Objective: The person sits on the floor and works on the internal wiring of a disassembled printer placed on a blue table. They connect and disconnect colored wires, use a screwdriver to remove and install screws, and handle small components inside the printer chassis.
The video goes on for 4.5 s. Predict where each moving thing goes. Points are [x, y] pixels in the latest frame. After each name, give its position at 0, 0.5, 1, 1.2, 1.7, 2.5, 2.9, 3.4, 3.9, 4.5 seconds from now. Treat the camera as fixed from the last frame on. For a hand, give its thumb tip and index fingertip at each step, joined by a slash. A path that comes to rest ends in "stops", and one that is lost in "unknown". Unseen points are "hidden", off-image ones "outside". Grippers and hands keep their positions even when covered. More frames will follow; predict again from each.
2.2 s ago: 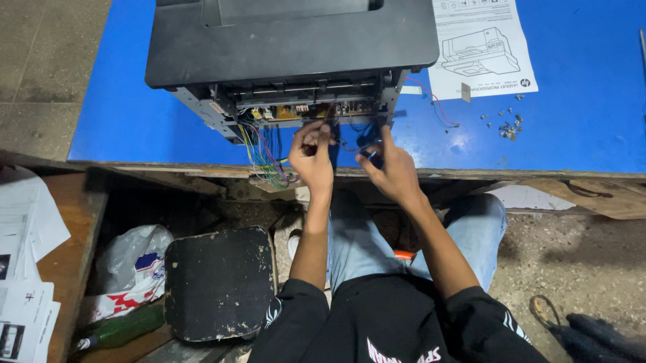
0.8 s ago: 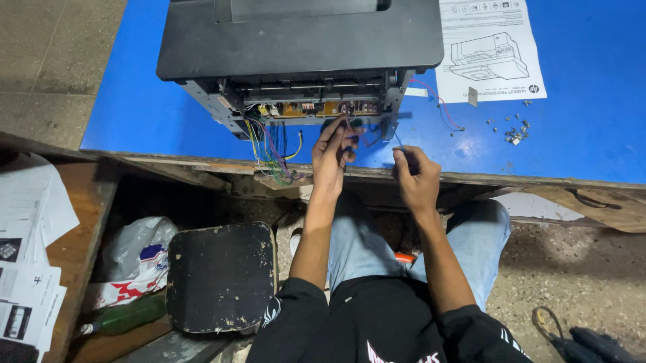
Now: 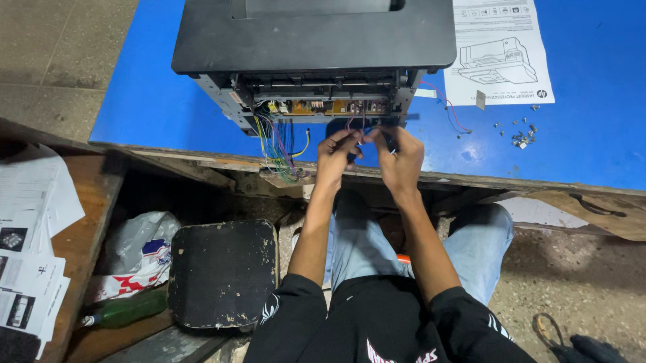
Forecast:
left hand: [357, 135]/[360, 135] [358, 140]/[361, 139] [361, 145]/[362, 138] [359, 138]/[366, 131] [360, 143]/[360, 140] [352, 118]/[346, 112] [352, 106]/[349, 105] [346, 110]/[346, 102] [339, 115]/[343, 113] [361, 130]/[355, 113]
right hand: [377, 130]/[377, 125] [370, 140]/[372, 134] [374, 142]/[375, 142] [372, 144]/[370, 143] [380, 143]/[380, 132] [361, 138]/[364, 132] [362, 136]/[366, 130] [369, 134]/[371, 127] [361, 141]/[362, 134] [367, 160]/[371, 144]

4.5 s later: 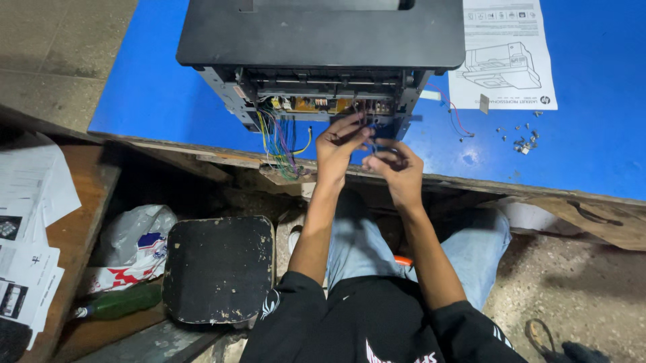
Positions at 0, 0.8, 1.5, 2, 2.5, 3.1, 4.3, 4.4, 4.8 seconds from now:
thin red and purple wires: [367, 131] [364, 130] [352, 129] [348, 135] [346, 138] [374, 141] [350, 130] [349, 124] [350, 119]
left hand: [367, 131]/[362, 114] [356, 133]/[359, 121] [347, 124]/[349, 117] [344, 147]/[351, 144] [342, 158]/[351, 156] [364, 142]/[358, 126] [336, 111]/[329, 94] [335, 114]/[326, 98] [329, 117]/[322, 108]
right hand: [372, 161]/[377, 145] [379, 162]/[379, 154] [366, 127]/[362, 120] [361, 163]/[357, 154] [361, 172]/[357, 162] [384, 181]/[383, 174] [360, 120]/[357, 112] [360, 115]/[356, 107] [363, 101]/[360, 92]

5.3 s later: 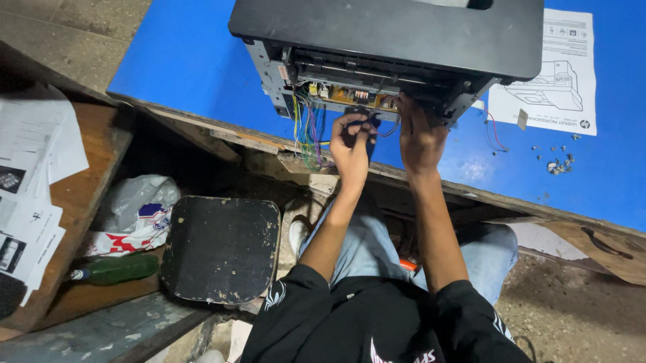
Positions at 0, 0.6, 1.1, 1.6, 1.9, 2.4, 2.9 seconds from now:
thin red and purple wires: [390, 130] [384, 120] [401, 129] [413, 123] [405, 123] [413, 120] [423, 126]
left hand: [366, 127]/[360, 117] [392, 138]/[389, 126] [415, 139]/[412, 124] [402, 109]/[402, 103] [390, 121]/[393, 112] [402, 116]/[403, 104] [414, 121]/[418, 109]
right hand: [401, 105]/[403, 98] [408, 113]/[409, 105] [418, 138]/[434, 132] [426, 148]/[440, 142] [407, 141]/[418, 134] [419, 125]/[422, 121] [428, 133]/[431, 134]

